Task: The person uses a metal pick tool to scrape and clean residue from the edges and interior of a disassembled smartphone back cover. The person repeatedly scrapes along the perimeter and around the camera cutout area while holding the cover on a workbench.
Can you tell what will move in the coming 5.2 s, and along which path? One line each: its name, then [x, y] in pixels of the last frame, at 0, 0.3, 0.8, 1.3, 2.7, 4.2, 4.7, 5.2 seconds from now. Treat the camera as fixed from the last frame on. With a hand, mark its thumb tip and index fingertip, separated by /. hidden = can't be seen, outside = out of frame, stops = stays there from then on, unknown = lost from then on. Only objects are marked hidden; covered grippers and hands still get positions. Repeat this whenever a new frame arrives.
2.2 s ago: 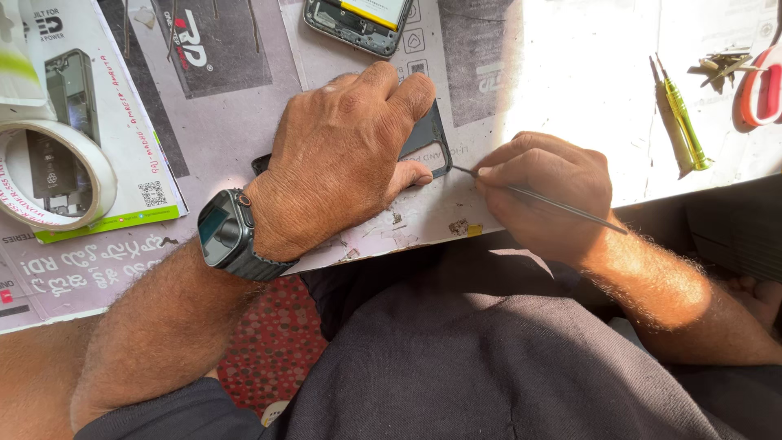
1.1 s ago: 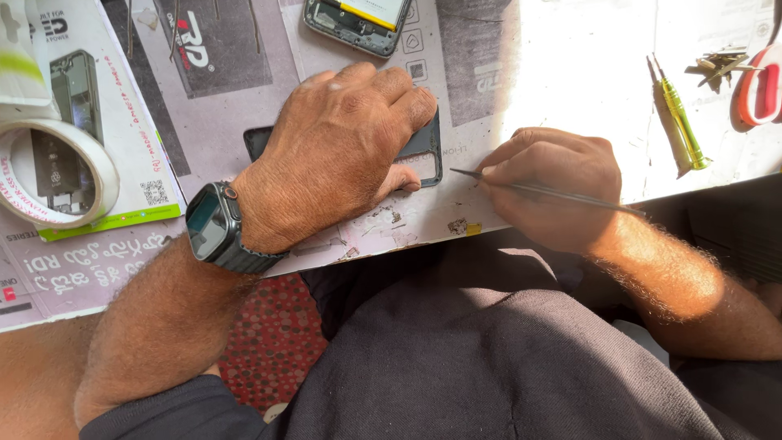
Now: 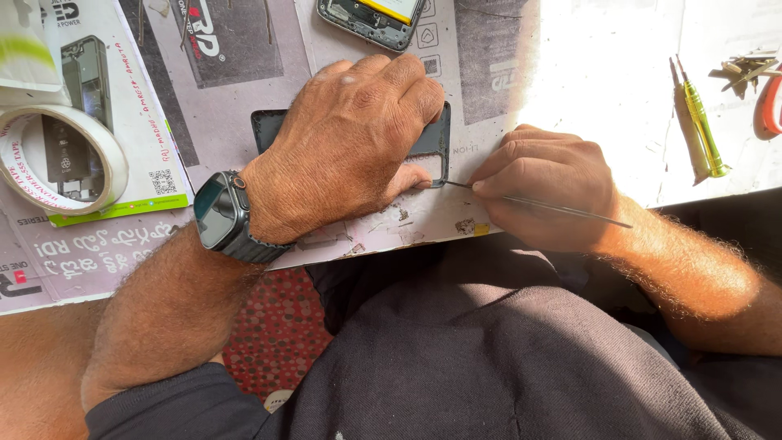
metal tweezers: [535, 203] [547, 192] [541, 198] [542, 188] [461, 220] [562, 211] [538, 209] [541, 198]
right hand: [479, 200]/[492, 194] [480, 181]/[497, 175] [479, 190]/[496, 186] [478, 175]/[497, 169] [467, 199]/[438, 169] [513, 215]/[514, 198] [486, 203]/[496, 196] [486, 191]/[497, 186]

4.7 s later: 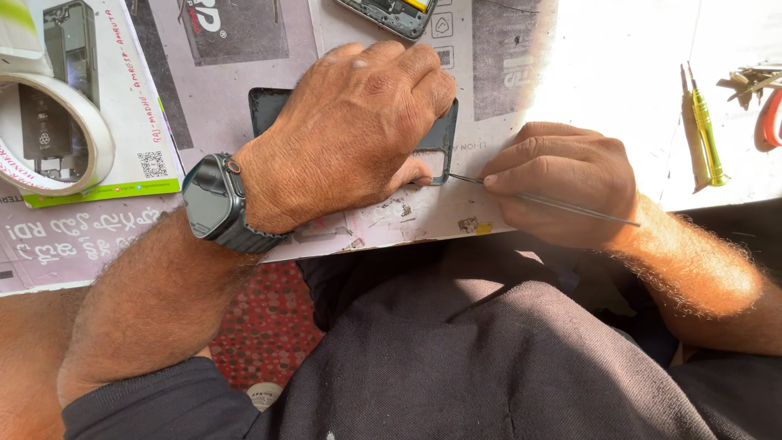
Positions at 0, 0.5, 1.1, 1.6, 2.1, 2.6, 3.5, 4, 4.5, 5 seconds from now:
dark grey phone back cover: [352, 137] [351, 137] [353, 137] [352, 136] [352, 136] [350, 138] [356, 142] [355, 141] [344, 146] [396, 262]
metal tweezers: [544, 200] [548, 189] [549, 188] [548, 183] [551, 174] [585, 164] [481, 191] [650, 63] [569, 200] [544, 314]
left hand: [431, 178]/[435, 97] [431, 180]/[437, 98] [429, 185]/[441, 100] [431, 187]/[435, 103] [427, 184]/[434, 103] [429, 184]/[435, 100] [421, 182]/[443, 104] [429, 188]/[435, 111] [427, 192]/[434, 110] [444, 303]/[454, 248]
right hand: [491, 192]/[503, 185] [491, 180]/[505, 174] [492, 179]/[505, 178] [490, 179]/[507, 173] [494, 176]/[511, 167] [522, 167]/[520, 174] [479, 148]/[481, 136] [629, 46]/[649, 69] [509, 217]/[497, 177] [505, 310]/[489, 292]

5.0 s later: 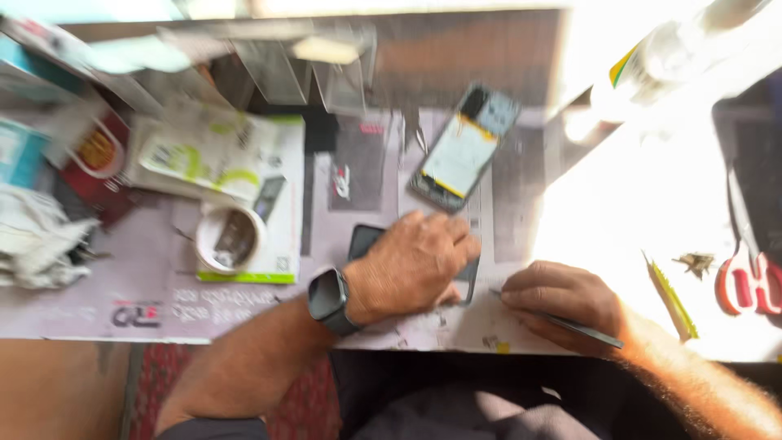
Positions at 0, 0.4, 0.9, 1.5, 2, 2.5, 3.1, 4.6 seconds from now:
dark grey phone back cover: [413, 263] [405, 283] [394, 224] [377, 136] [379, 134] stops
metal tweezers: [558, 320] [524, 301] [510, 255] [562, 192] [563, 186] [568, 178] [568, 187] [492, 212]
left hand: [459, 305]/[471, 251] [445, 322]/[452, 277] [440, 268]/[452, 213] [449, 188]/[460, 109] [449, 188]/[463, 106] [450, 190]/[464, 108] [453, 187]/[468, 104] [451, 190]/[464, 115]
right hand: [519, 315]/[504, 296] [498, 310]/[493, 300] [496, 261]/[498, 251] [498, 189]/[525, 184] [506, 178]/[530, 180] [507, 175]/[533, 168] [504, 186]/[531, 181] [475, 187]/[470, 164]

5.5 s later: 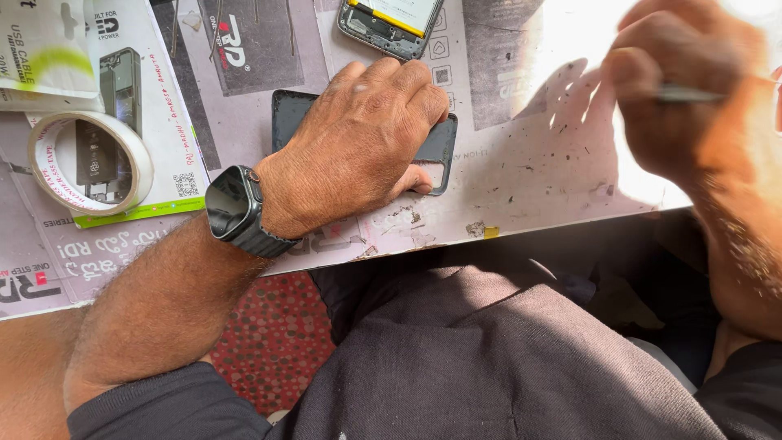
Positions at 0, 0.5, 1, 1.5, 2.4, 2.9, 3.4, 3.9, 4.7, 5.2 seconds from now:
metal tweezers: [684, 94] [547, 177] [545, 182] [541, 184] [543, 177] [560, 167] [546, 170] [544, 157] [539, 161] [547, 156]
right hand: [595, 87]/[619, 93] [490, 183]/[486, 162] [487, 178]/[503, 170] [489, 177]/[506, 172] [484, 171]/[507, 171] [494, 159]/[518, 152] [490, 174]/[508, 163] [487, 154]/[505, 147] [473, 164]/[496, 155] [473, 151]/[495, 151]

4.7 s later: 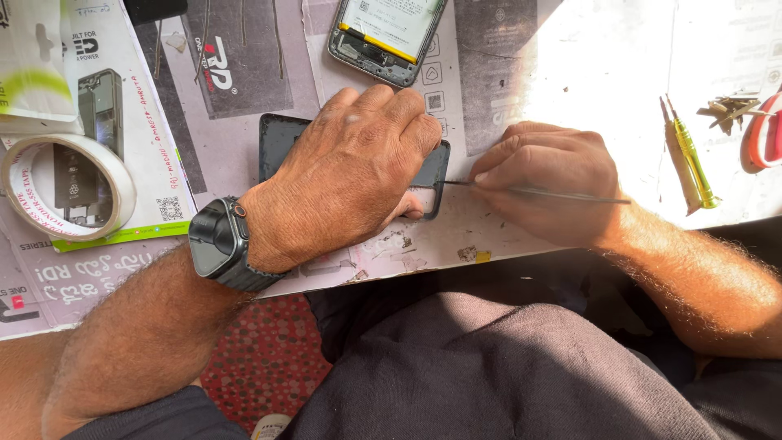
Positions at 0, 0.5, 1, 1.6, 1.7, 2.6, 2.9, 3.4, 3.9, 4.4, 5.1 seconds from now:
dark grey phone back cover: [352, 166] [353, 166] [350, 166] [356, 167] [353, 165] [373, 181] [376, 181] [378, 184] [410, 210] [355, 182] [347, 170]
metal tweezers: [535, 192] [544, 188] [543, 184] [560, 177] [561, 166] [566, 190] [569, 192] [523, 186] [549, 202] [575, 246] [518, 253]
left hand: [424, 213]/[429, 136] [424, 215]/[424, 138] [423, 214]/[427, 137] [425, 218]/[432, 141] [419, 219]/[435, 143] [431, 218]/[439, 184] [430, 219]/[440, 195] [407, 230]/[348, 179] [434, 270]/[371, 226] [426, 231]/[400, 197] [424, 213]/[380, 197]
right hand: [469, 191]/[493, 185] [469, 178]/[492, 180] [475, 169]/[494, 174] [495, 147]/[486, 154] [488, 150]/[489, 154] [504, 177]/[525, 174] [509, 175]/[533, 173] [493, 196]/[508, 177] [482, 212]/[519, 209] [533, 227]/[507, 203] [473, 240]/[470, 235]

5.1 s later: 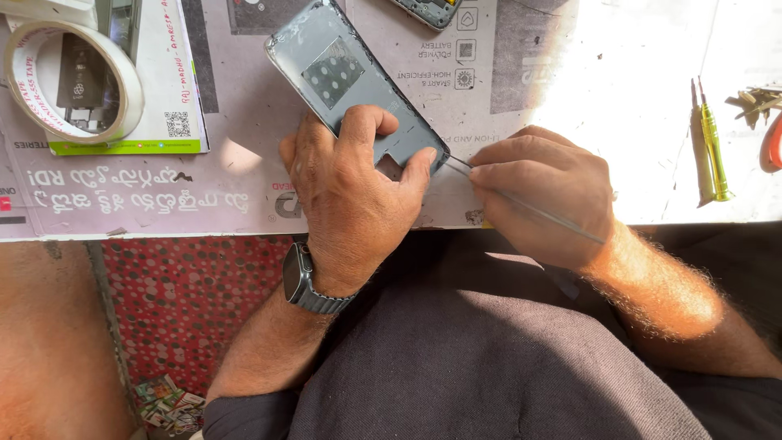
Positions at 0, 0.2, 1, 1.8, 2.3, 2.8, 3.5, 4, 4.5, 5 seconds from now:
dark grey phone back cover: [357, 94] [355, 93] [357, 90] [361, 90] [360, 86] [362, 90] [375, 75] stops
metal tweezers: [527, 202] [535, 196] [533, 191] [533, 189] [535, 187] [538, 185] [539, 188] [559, 161] [473, 176] [444, 182]
right hand: [481, 186]/[480, 177] [482, 173]/[492, 170] [480, 169]/[496, 167] [478, 166]/[497, 165] [481, 161]/[501, 161] [482, 162]/[504, 160] [482, 179]/[500, 174] [493, 146]/[515, 146] [446, 167]/[443, 149] [466, 175]/[456, 139]

